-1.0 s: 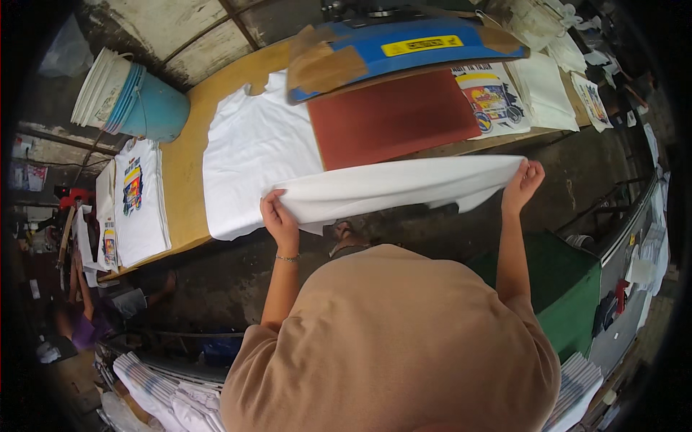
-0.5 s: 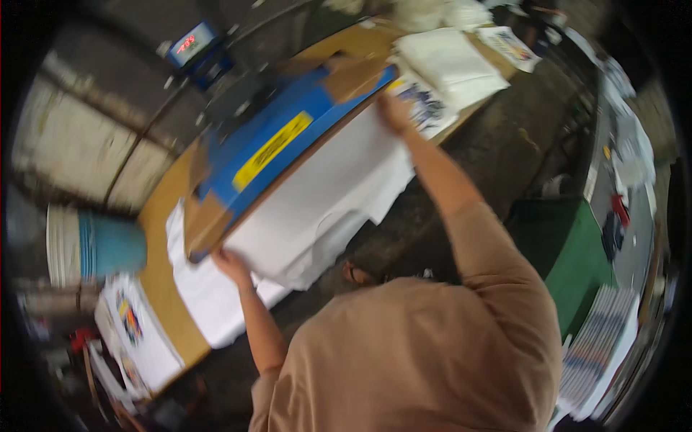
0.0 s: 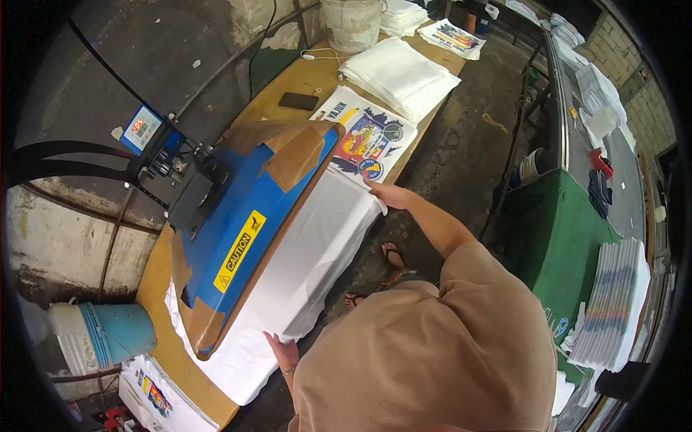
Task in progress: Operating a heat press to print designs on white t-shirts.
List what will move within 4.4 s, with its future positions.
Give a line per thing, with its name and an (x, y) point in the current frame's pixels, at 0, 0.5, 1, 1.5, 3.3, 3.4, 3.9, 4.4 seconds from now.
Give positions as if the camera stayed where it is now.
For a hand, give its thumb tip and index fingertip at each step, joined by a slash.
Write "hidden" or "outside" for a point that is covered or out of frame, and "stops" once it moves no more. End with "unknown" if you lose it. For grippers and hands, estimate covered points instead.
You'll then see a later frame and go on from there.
plain white t-shirt: (308, 251) (314, 261) (314, 256) (293, 251) (306, 246) (298, 247) stops
left hand: (264, 329)/(275, 320) (273, 342)/(281, 341) (289, 335)/(293, 337) (176, 301)/(173, 287) (282, 340)/(288, 335) (303, 343)/(313, 339) (388, 230)/(395, 236) (399, 239)/(402, 243)
right hand: (366, 181)/(360, 191) (372, 193)/(376, 189) (378, 202)/(378, 203) (287, 130)/(281, 120) (350, 185)/(354, 173) (349, 184)/(351, 172) (355, 178)/(354, 175) (351, 182)/(348, 171)

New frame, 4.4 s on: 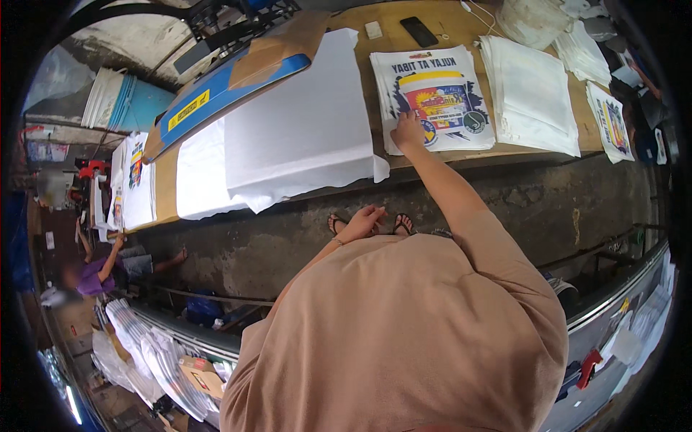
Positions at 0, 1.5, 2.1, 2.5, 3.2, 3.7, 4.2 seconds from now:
plain white t-shirt: (301, 127) (301, 127) (301, 127) (301, 127) (299, 142) (278, 148) (278, 148)
printed transfer sheet: (435, 98) (293, 131) (296, 113) (286, 118) (302, 121) (302, 121) (291, 125)
left hand: (383, 209)/(385, 215) (257, 138)/(245, 125) (261, 125)/(255, 115) (255, 152)/(249, 138) (230, 150)/(241, 149) (227, 160)/(224, 148) (252, 174)/(249, 162)
right hand: (397, 129)/(404, 119) (345, 104)/(344, 92) (345, 92)/(343, 78) (352, 126)/(349, 108) (390, 101)/(383, 100) (407, 114)/(406, 95) (355, 148)/(353, 135)

